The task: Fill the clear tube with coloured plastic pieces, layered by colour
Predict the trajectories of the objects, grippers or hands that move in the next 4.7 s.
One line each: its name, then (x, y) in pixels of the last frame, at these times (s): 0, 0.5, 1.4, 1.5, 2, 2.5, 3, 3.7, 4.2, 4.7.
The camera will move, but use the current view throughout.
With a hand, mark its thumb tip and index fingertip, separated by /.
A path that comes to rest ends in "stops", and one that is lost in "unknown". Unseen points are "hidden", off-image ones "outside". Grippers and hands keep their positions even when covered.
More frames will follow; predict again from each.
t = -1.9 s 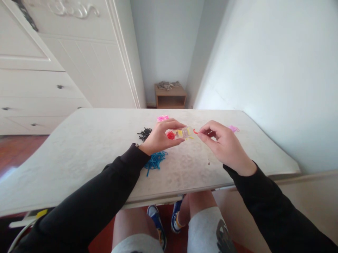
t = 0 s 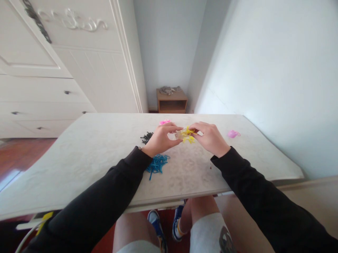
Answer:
clear plastic tube: (178, 134) (179, 136) (179, 135) (180, 135) (181, 135) (175, 128) (173, 128) (174, 130) (175, 135) (176, 136)
bunch of yellow plastic pieces: (187, 132) (188, 134) (184, 135) (184, 134) (181, 136) (176, 134) (176, 133) (169, 133) (171, 136) (172, 137)
small bunch of yellow plastic pieces: (189, 139) (189, 139) (189, 139) (189, 139) (189, 139) (189, 139) (186, 136) (189, 130) (190, 131) (185, 134)
left hand: (181, 140)/(185, 130) (185, 142)/(186, 131) (186, 142)/(187, 131) (187, 142)/(187, 129) (187, 139)/(185, 128) (180, 128)/(174, 121) (179, 128)/(172, 120) (178, 134)/(179, 124) (180, 139)/(183, 130) (181, 139)/(184, 129)
right hand: (191, 133)/(186, 133) (193, 134)/(189, 135) (194, 138)/(190, 134) (193, 135)/(192, 132) (192, 133)/(190, 131) (190, 156)/(192, 158) (181, 146)/(179, 132) (188, 130)/(189, 130) (186, 134)/(189, 132) (184, 132)/(187, 131)

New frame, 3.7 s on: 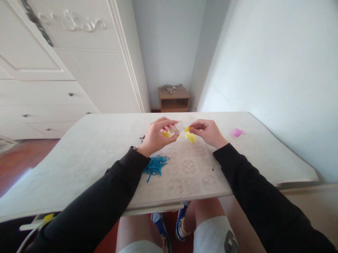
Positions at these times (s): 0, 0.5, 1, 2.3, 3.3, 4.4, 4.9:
bunch of yellow plastic pieces: (167, 134) (169, 137) (170, 138) (175, 132) (170, 136) (176, 135) (175, 132)
small bunch of yellow plastic pieces: (187, 130) (187, 132) (182, 135) hidden hidden hidden hidden
small bunch of yellow plastic pieces: (191, 138) (191, 138) (191, 138) (187, 135) (184, 133) (184, 133) hidden
left hand: (177, 134)/(179, 123) (179, 139)/(183, 129) (181, 139)/(184, 129) (179, 131)/(173, 121) (179, 139)/(183, 130) (186, 139)/(186, 129) (179, 125)/(171, 117)
right hand: (188, 130)/(189, 129) (186, 134)/(190, 132) (184, 132)/(187, 131) (189, 139)/(187, 136) (184, 134)/(187, 133) (190, 127)/(190, 128) (187, 129)/(186, 126)

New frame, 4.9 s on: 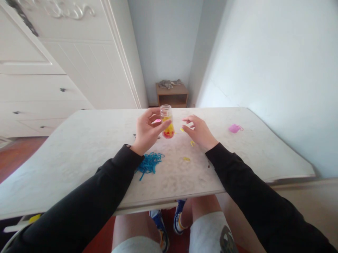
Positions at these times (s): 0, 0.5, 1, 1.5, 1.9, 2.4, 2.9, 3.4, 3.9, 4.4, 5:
clear plastic tube: (167, 122) (168, 121) (164, 120) (165, 121) (165, 121) (165, 122) (166, 122) (166, 121) (172, 131) stops
bunch of yellow plastic pieces: (168, 128) (168, 127) (165, 125) (165, 127) (165, 127) (165, 128) (165, 128) (166, 127) (166, 132) (168, 133) (172, 134)
few yellow plastic pieces: (192, 143) (193, 143) (194, 143) (190, 145) (188, 144) (186, 153) (184, 158) (184, 146) (183, 130) (174, 132) hidden
left hand: (173, 121)/(165, 112) (175, 123)/(164, 113) (172, 121)/(161, 112) (172, 122)/(162, 113) (173, 122)/(162, 113) (173, 123)/(163, 114) (174, 123)/(163, 114) (174, 124)/(165, 114) (175, 135)/(180, 125) (179, 136)/(180, 124) (175, 127)/(170, 112)
right hand: (183, 126)/(182, 122) (177, 131)/(176, 134) (192, 139)/(190, 141) (194, 147)/(194, 146) (192, 143)/(188, 142) (190, 151)/(189, 153) (189, 160)/(182, 158) (186, 148)/(186, 149) (184, 127)/(185, 129) (183, 126)/(185, 127) (197, 117)/(193, 124)

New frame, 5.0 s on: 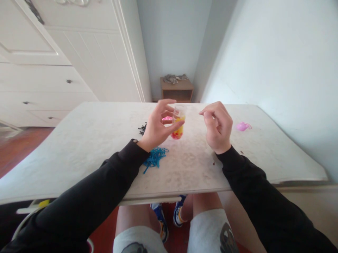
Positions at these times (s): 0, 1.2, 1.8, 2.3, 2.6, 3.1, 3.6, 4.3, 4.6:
clear plastic tube: (178, 124) (150, 100) (158, 110) (161, 113) (162, 113) (163, 114) (164, 115) (163, 113) (163, 110)
bunch of yellow plastic pieces: (178, 129) (152, 105) (153, 112) (158, 115) (159, 115) (159, 116) (159, 117) (159, 115) (157, 114)
bunch of pink plastic pieces: (167, 119) (168, 115) (172, 113) (171, 107) (170, 109) (169, 109) (170, 111) (167, 110) (164, 106)
left hand: (182, 121)/(177, 106) (154, 100)/(143, 91) (160, 113)/(164, 103) (165, 116)/(170, 106) (168, 116)/(171, 106) (168, 116)/(171, 107) (169, 117)/(172, 108) (170, 117)/(172, 109) (169, 114)/(170, 104)
right hand: (206, 111)/(201, 119) (166, 121)/(166, 113) (176, 108)/(175, 109) (170, 108)/(172, 107) (169, 109)/(174, 111) (169, 108)/(173, 110) (169, 110)/(174, 111) (171, 108)/(172, 107) (174, 105)/(174, 105)

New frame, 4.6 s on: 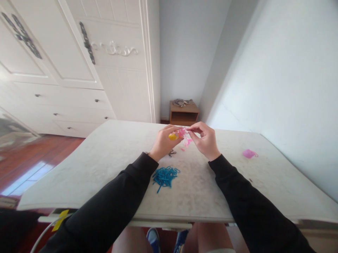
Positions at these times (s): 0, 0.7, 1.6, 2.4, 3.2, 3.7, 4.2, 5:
clear plastic tube: (177, 134) (179, 138) (170, 130) (174, 134) (176, 136) (176, 135) (177, 142) (171, 127)
bunch of yellow plastic pieces: (173, 136) (181, 143) (174, 135) (170, 136) (172, 137) (170, 136) hidden hidden
bunch of pink plastic pieces: (181, 132) (176, 135) (168, 128) (174, 134) (178, 136) (178, 134) (175, 132) (170, 129)
small bunch of pink plastic pieces: (188, 142) (188, 142) (189, 142) (185, 134) (183, 135) hidden hidden hidden
left hand: (183, 137)/(184, 129) (182, 135)/(178, 135) (173, 128)/(165, 120) (175, 138)/(181, 130) (181, 140)/(184, 132) (183, 138)/(182, 129) (187, 144)/(189, 138) (176, 129)/(171, 122)
right hand: (189, 131)/(189, 132) (192, 130)/(190, 132) (188, 144)/(185, 145) (186, 134)/(190, 133) (184, 132)/(185, 134) (187, 135)/(181, 136) (178, 144)/(176, 144) (190, 146)/(190, 147)

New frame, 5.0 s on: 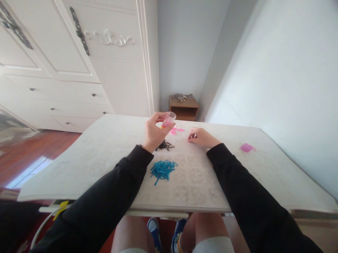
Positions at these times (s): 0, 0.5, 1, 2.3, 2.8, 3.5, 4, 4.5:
clear plastic tube: (168, 121) (164, 118) (164, 119) (171, 129) (170, 127) (171, 129) (170, 123) (170, 122)
left hand: (173, 123)/(169, 115) (169, 120)/(164, 113) (170, 122)/(167, 115) (174, 131)/(178, 125) (173, 130)/(176, 123) (175, 132)/(178, 125) (175, 127)/(173, 119) (175, 125)/(171, 118)
right hand: (188, 140)/(188, 141) (171, 136)/(169, 127) (175, 129)/(175, 129) (177, 125)/(181, 127) (177, 125)/(175, 125) (178, 125)/(179, 127) (187, 125)/(184, 123) (178, 131)/(174, 130)

